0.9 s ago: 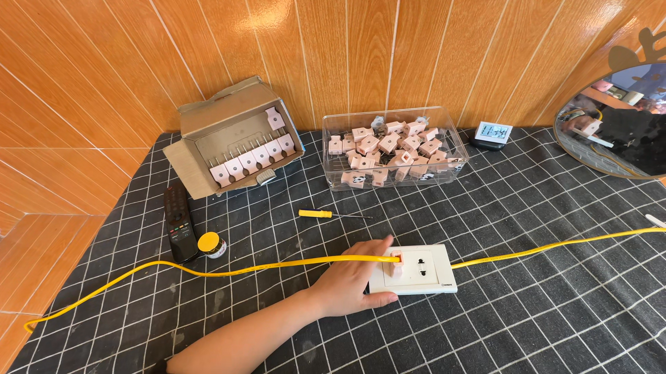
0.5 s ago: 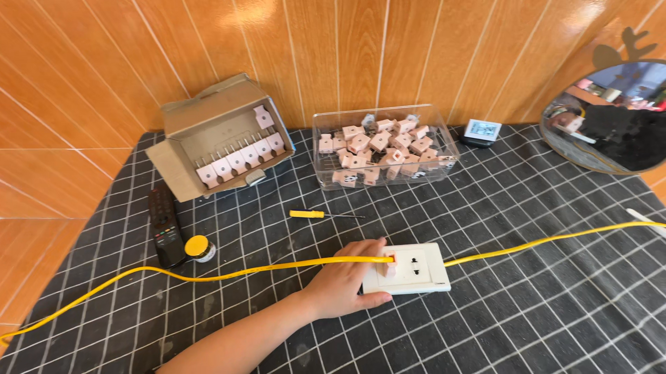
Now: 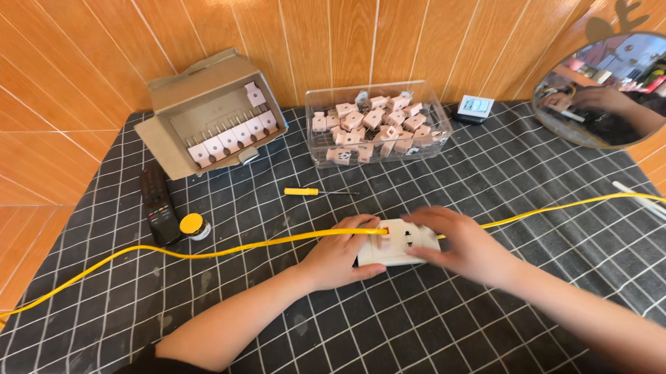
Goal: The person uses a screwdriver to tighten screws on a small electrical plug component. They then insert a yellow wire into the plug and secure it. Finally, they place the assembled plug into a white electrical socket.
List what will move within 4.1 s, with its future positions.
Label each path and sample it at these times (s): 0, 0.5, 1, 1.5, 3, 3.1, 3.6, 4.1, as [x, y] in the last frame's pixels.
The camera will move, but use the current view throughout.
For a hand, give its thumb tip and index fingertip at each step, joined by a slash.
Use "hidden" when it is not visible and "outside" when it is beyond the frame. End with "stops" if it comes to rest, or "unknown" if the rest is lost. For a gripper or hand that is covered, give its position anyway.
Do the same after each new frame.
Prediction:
pink plug with yellow cord: [383, 237] [393, 228] [405, 257] [414, 230] [408, 228] stops
right hand: [411, 256]/[406, 228] [387, 236]/[385, 218] [398, 265]/[393, 247] [408, 239]/[411, 224] [405, 255]/[406, 206] [405, 254]/[400, 212] stops

